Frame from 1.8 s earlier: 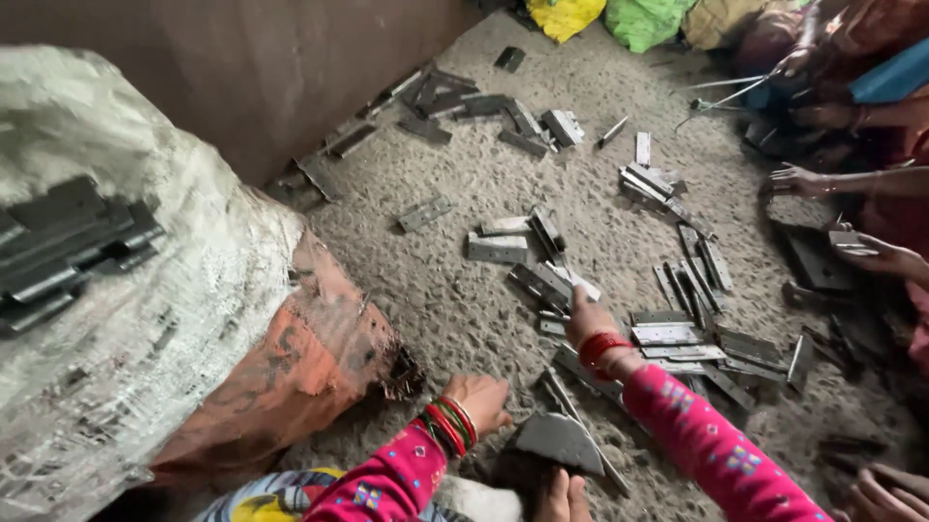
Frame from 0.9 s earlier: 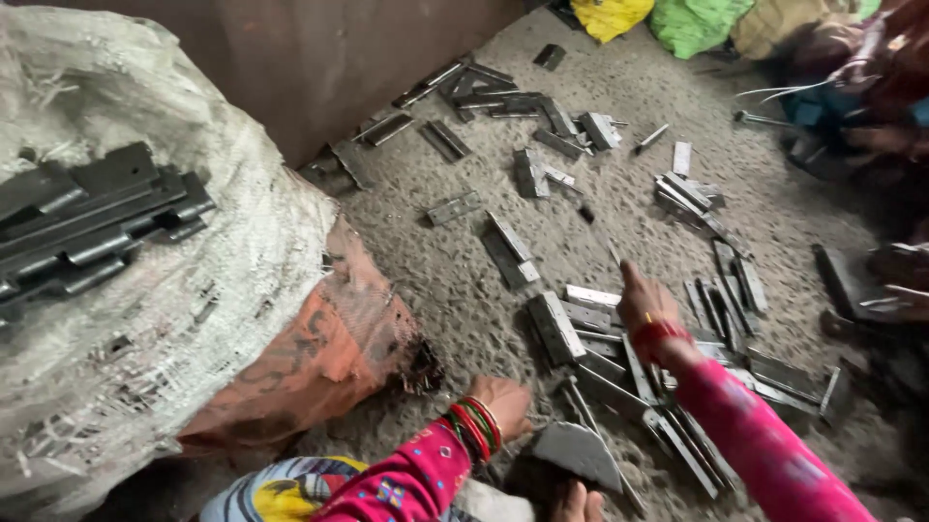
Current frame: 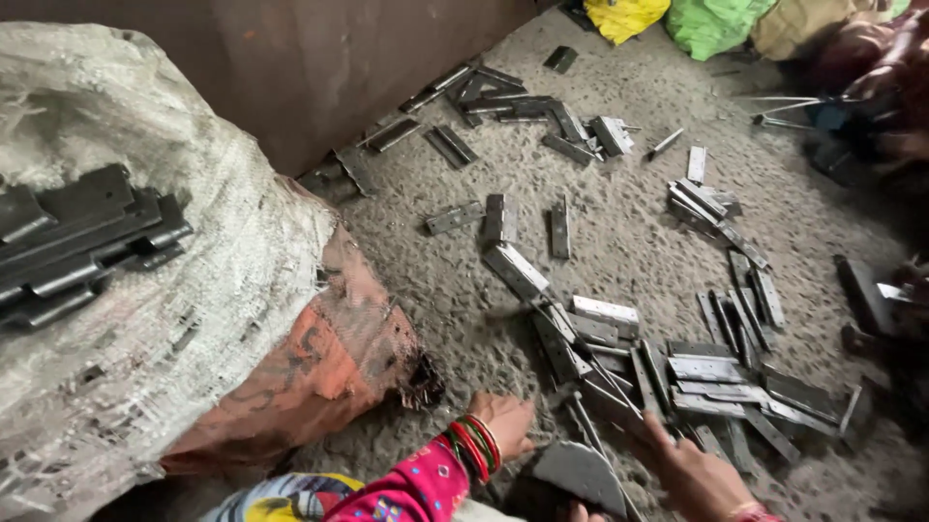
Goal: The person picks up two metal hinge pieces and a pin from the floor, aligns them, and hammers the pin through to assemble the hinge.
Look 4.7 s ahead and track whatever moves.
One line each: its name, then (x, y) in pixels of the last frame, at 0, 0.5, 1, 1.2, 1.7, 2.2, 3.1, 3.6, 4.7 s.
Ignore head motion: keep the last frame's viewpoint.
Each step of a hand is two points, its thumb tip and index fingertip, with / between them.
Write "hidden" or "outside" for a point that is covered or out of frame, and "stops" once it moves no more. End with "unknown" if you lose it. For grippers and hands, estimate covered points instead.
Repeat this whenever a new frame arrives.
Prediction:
long wire hook: (581, 348) (485, 229) (577, 356) (596, 351) (524, 219) (567, 326) (629, 363) (605, 288) (801, 417)
left hand: (529, 448)/(516, 413) (526, 444)/(510, 429) (529, 443)/(516, 421) (525, 443)/(513, 420) (528, 438)/(512, 419) (527, 444)/(514, 416) (526, 444)/(514, 415) (525, 447)/(510, 417) (511, 464)/(503, 433)
right hand: (666, 472)/(649, 400) (560, 308)/(542, 272) (673, 441)/(646, 390) (700, 434)/(661, 382) (569, 289)/(562, 265) (679, 418)/(645, 369) (704, 444)/(687, 404) (685, 381)/(674, 350) outside

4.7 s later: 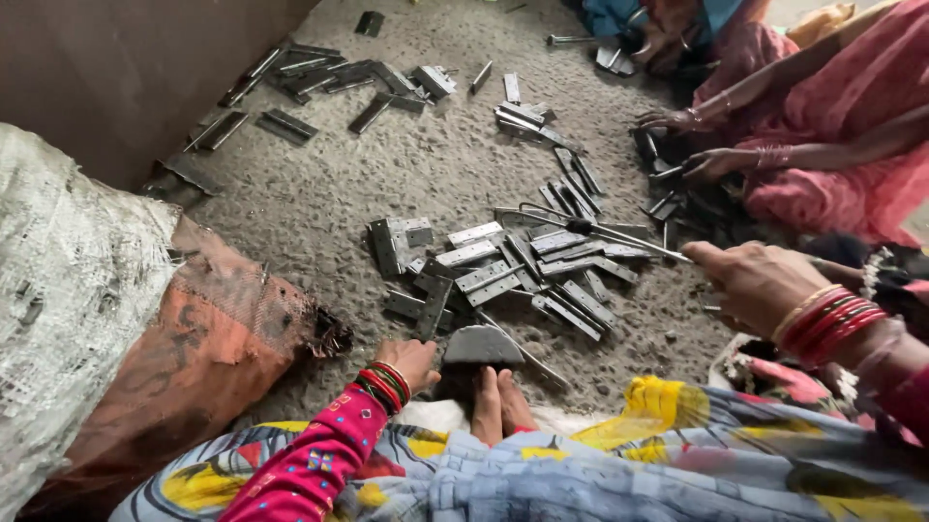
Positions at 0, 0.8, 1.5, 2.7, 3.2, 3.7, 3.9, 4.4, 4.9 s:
long wire hook: (588, 228) (586, 277) stops
bunch of steel hinges: hidden hidden hidden hidden hidden hidden (412, 309) (397, 325) (402, 324)
left hand: (438, 377)/(424, 356) (433, 368)/(414, 352) (410, 293)/(403, 286) unknown
right hand: (714, 293)/(699, 261) (641, 344)/(654, 317) (446, 327)/(428, 313) unknown

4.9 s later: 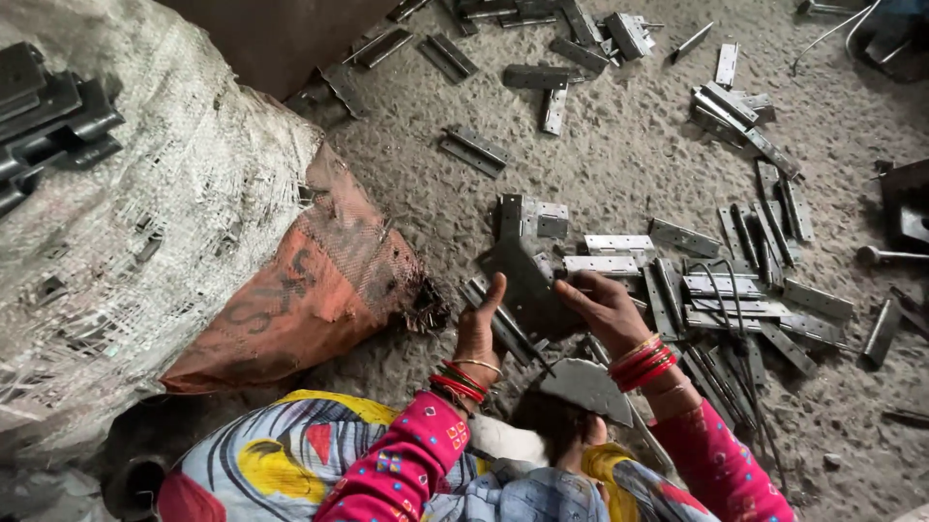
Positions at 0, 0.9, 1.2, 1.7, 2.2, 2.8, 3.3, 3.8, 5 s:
metal rod hammer with flat head: hidden hidden hidden hidden hidden hidden (628, 398) hidden (804, 341)
bunch of steel hinges: (505, 326) (484, 316) (495, 312) (501, 324) (499, 323) (499, 321) (519, 324) (622, 360) (617, 357)
left hand: (500, 281)/(508, 288) (492, 289)/(499, 288) (480, 286)/(483, 310) (503, 299)/(497, 293) (503, 301)/(506, 298) (489, 301)/(472, 331) (527, 307)/(531, 301) (636, 374)/(626, 336) (632, 374)/(623, 336)
right hand: (568, 286)/(567, 291) (559, 304)/(560, 302) (537, 314)/(532, 302) (554, 310)/(569, 292) (552, 306)/(575, 292) (566, 282)/(574, 284) (630, 350)/(637, 355) (625, 419)/(639, 403) (784, 437)/(789, 403)

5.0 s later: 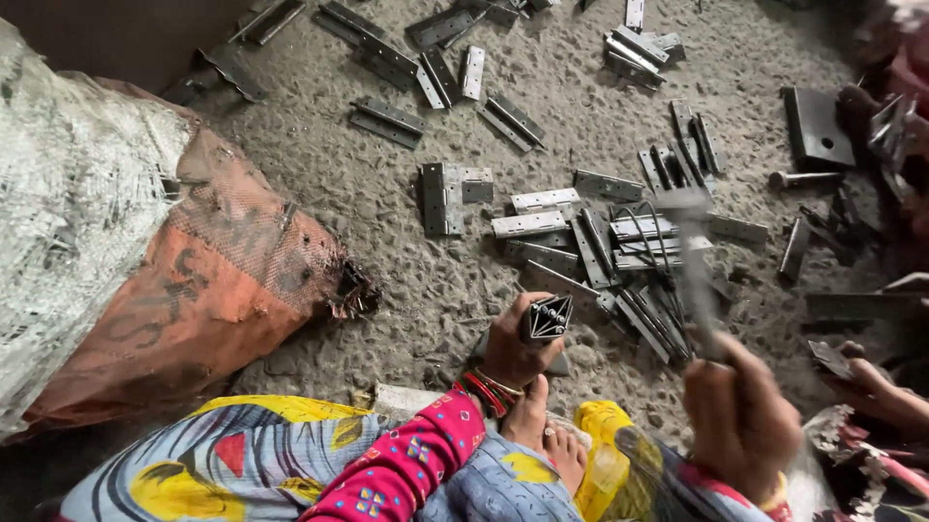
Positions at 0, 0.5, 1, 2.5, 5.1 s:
metal rod hammer with flat head: (700, 276) (610, 294) (613, 294) (581, 340) hidden
right hand: (689, 372)/(691, 338) (634, 371)/(634, 344) (639, 376)/(643, 348) (602, 370)/(610, 351) unknown

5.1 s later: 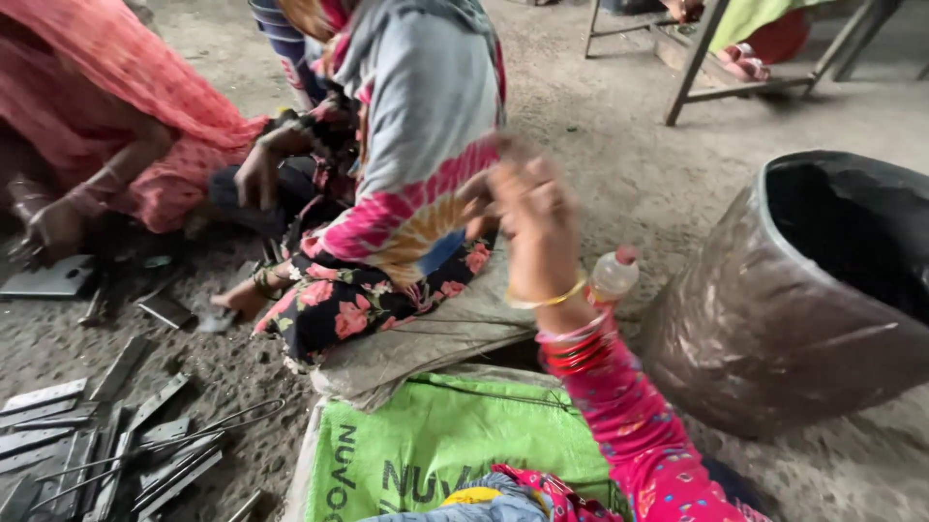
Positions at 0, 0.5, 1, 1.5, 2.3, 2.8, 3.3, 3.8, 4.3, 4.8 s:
right hand: (505, 170)/(493, 144) (129, 440)/(113, 415) outside outside outside outside outside outside outside outside

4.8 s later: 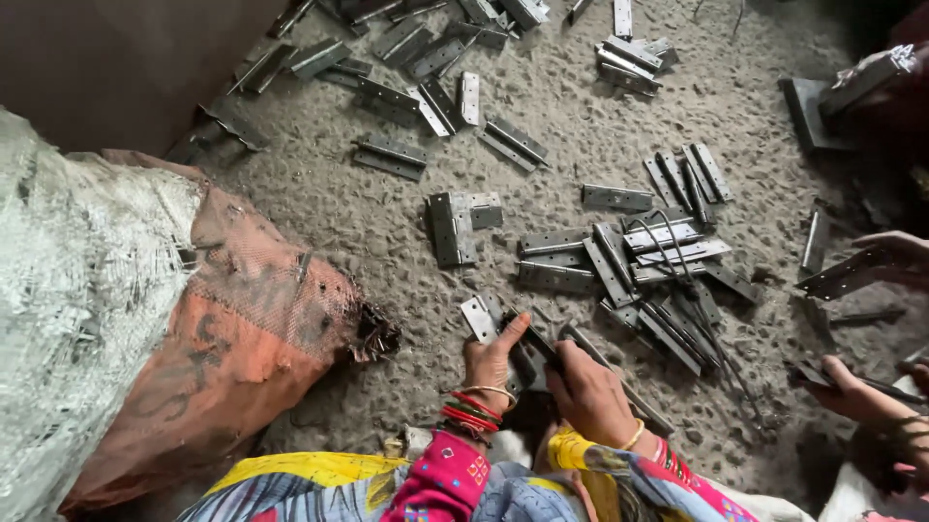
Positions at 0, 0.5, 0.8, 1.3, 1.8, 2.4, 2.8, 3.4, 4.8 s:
metal rod hammer with flat head: (624, 389) hidden hidden hidden hidden hidden (614, 362) (787, 321) (654, 337)
bunch of steel hinges: (499, 339) (506, 342) (520, 341) (485, 340) (477, 337) (498, 338) (553, 344) (567, 363) (569, 361)
left hand: (524, 319)/(520, 322) (513, 321)/(510, 324) (502, 308)/(507, 302) (487, 314)/(473, 320) (480, 316)/(466, 320) (497, 311)/(501, 304) (578, 343)/(572, 324) (587, 363)/(575, 337) (588, 367)/(576, 340)
right hand: (550, 375)/(560, 355) (582, 342)/(569, 344) (563, 318)/(560, 332) (452, 233)/(477, 229) (458, 235)/(481, 223) (554, 282)/(548, 288) (634, 400)/(650, 386) (760, 401)/(743, 374) (675, 412)/(680, 377)

